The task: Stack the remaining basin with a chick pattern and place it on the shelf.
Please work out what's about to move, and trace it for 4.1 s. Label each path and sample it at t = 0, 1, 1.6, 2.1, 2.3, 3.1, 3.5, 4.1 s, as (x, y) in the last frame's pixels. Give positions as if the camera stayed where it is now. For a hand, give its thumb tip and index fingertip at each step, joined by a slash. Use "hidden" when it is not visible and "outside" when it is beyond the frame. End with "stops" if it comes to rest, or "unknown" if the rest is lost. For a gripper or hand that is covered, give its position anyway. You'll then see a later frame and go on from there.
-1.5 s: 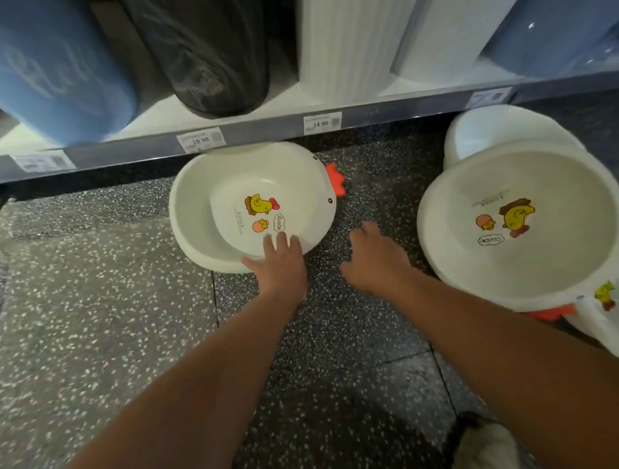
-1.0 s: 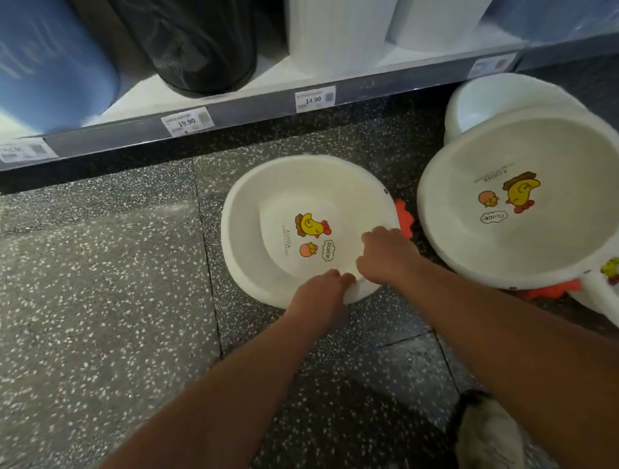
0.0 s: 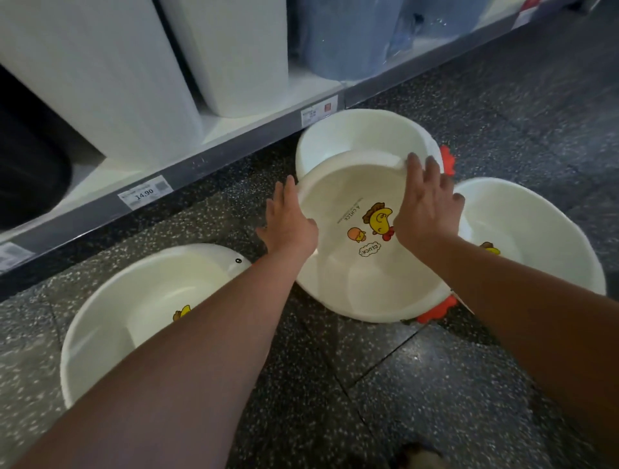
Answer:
white basin with chick pattern: (372, 235) (222, 241) (138, 342) (159, 337) stops
white basin with chick pattern: (368, 135) (368, 135) (368, 135) (368, 135) (368, 135) (368, 135) (368, 170) (343, 202)
left hand: (306, 218)/(287, 175) (74, 238)/(72, 248) outside/(6, 376) (113, 366)/(89, 326) (147, 349)/(138, 312) (303, 240)/(293, 236) (301, 239)/(293, 231) (289, 241)/(255, 216)
right hand: (412, 214)/(418, 153) (321, 217)/(365, 161) (212, 297)/(238, 247) (219, 320)/(219, 271) (220, 325)/(223, 280) (352, 233)/(355, 209) (358, 225)/(350, 217) (387, 232)/(414, 194)

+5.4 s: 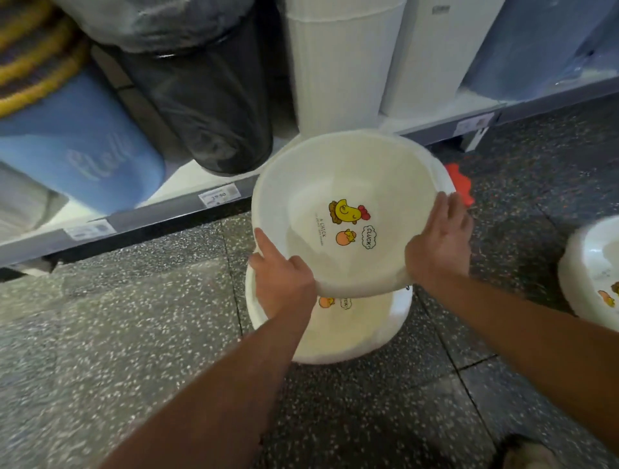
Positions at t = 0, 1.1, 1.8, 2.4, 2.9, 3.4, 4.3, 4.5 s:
white basin with chick pattern: (351, 213) (323, 280) stops
white basin with chick pattern: (595, 273) (595, 273) (595, 273) (560, 274) (488, 268) (493, 244) (325, 246) (321, 260)
left hand: (286, 256)/(253, 230) (304, 299)/(292, 276) (510, 285)/(492, 277) (503, 265)/(483, 243) (458, 279)/(432, 245) (459, 254)/(433, 226) (240, 284)/(216, 249) (235, 300)/(207, 267)
right hand: (427, 239)/(445, 193) (380, 294)/(394, 281) (576, 299)/(573, 295) (544, 309)/(537, 291) (558, 316)/(605, 287) (589, 288)/outside (385, 275)/(429, 263) (375, 300)/(423, 285)

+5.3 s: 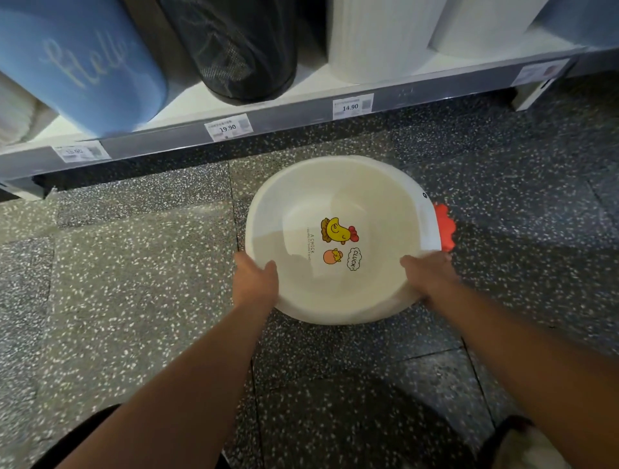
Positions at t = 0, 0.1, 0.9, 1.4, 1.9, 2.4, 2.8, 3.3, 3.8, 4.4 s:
white basin with chick pattern: (342, 239) (343, 238) (348, 233) (421, 67) hidden hidden hidden hidden hidden hidden
left hand: (269, 265)/(248, 254) (272, 260)/(251, 254) (264, 275)/(252, 266) (151, 252)/(108, 220) unknown
right hand: (403, 260)/(443, 256) (400, 261)/(435, 257) (415, 253)/(449, 245) (592, 196)/outside unknown

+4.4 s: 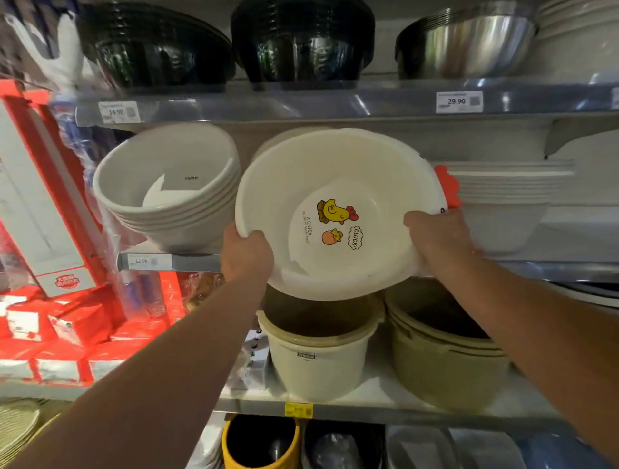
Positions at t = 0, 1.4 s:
white basin with chick pattern: (340, 213) (314, 176)
left hand: (255, 234)/(245, 223) (250, 182)/(244, 186)
right hand: (408, 218)/(429, 210) (360, 192)/(383, 194)

